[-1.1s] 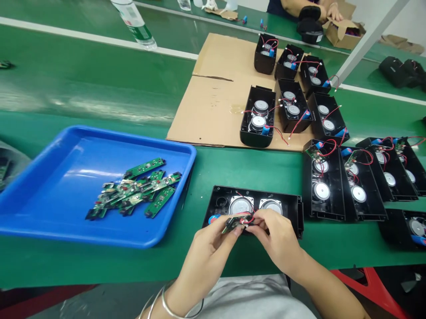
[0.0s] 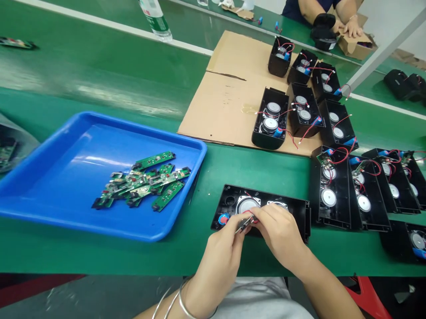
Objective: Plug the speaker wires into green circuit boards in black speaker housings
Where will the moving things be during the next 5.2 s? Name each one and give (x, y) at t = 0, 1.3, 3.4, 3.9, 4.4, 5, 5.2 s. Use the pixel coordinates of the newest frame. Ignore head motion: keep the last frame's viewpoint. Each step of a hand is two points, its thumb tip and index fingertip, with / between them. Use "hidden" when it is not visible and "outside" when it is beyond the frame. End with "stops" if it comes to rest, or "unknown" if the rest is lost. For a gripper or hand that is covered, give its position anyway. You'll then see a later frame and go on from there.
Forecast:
black speaker housing: (262, 213) (262, 213) outside outside outside hidden hidden
green circuit board: (244, 223) (254, 219) outside hidden hidden hidden hidden
black speaker housing: (271, 119) (271, 119) (271, 119) (260, 153) (243, 211) (261, 222) (261, 217)
left hand: (244, 226)/(253, 221) (251, 224)/(254, 232) unknown
right hand: (254, 218)/(248, 217) (262, 221)/(258, 233) outside unknown

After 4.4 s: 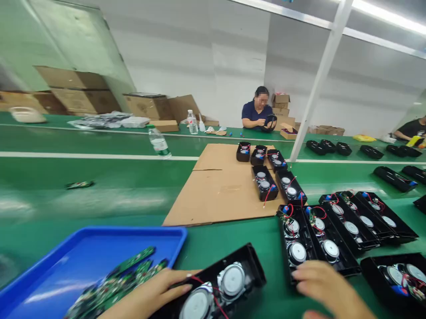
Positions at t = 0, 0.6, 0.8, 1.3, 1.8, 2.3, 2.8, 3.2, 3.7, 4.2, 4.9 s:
black speaker housing: (212, 288) (235, 302) (233, 293) (228, 291) stops
green circuit board: hidden hidden hidden (79, 308) (143, 298) (174, 294) (151, 313) (158, 310) (160, 311) (153, 318) (201, 314)
left hand: (193, 294)/(207, 289) outside/(150, 305) outside/(155, 296) (74, 314)/(73, 303) (128, 317)/(134, 316) (157, 315)/(166, 310) outside/(170, 291) (163, 310)/(169, 291) (157, 318)/(174, 297) outside/(168, 303) outside/(213, 297)
right hand: (307, 294)/(299, 284) outside/(215, 294) outside/(215, 284) outside (164, 309)/outside (170, 303)/(162, 317) (178, 293)/(172, 305) (172, 302)/outside (167, 308)/outside (213, 299)/(205, 306) (217, 303)/outside

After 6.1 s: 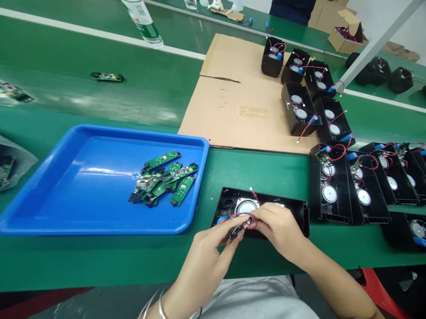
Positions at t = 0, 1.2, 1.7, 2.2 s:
green circuit board: (238, 230) (251, 223) stops
left hand: (241, 233)/(251, 220) (256, 228)/(260, 215) (255, 231)/(263, 218) (253, 229)/(257, 216)
right hand: (251, 219)/(249, 220) (267, 225)/(260, 234) (262, 223)/(259, 222) (265, 230)/(263, 209)

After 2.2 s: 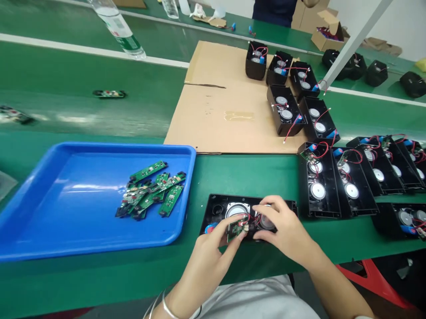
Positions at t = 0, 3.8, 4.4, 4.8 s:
green circuit board: (110, 94) (133, 94) (50, 90) (121, 186)
left hand: (240, 233)/(244, 219) (131, 89)/(125, 85) (68, 78)/(58, 76) (118, 185)/(128, 191)

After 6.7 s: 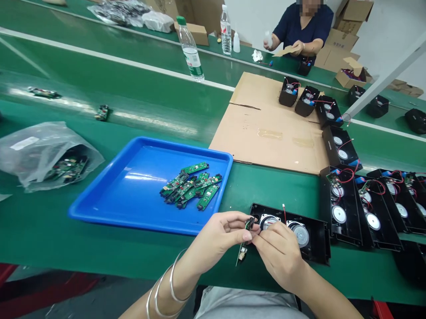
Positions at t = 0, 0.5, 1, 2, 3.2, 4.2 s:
green circuit board: (245, 239) (250, 243) (261, 237) (278, 232) (276, 226) (276, 226)
left hand: (258, 236)/(255, 226) (257, 253)/(252, 230) (269, 246)/(261, 228) (276, 238)/(283, 226) (280, 229)/(276, 219) (282, 228)/(276, 220)
right hand: (257, 240)/(245, 240) (294, 228)/(281, 226) (277, 224)/(271, 227) (289, 233)/(281, 228) (288, 233)/(283, 239) (289, 235)/(280, 242)

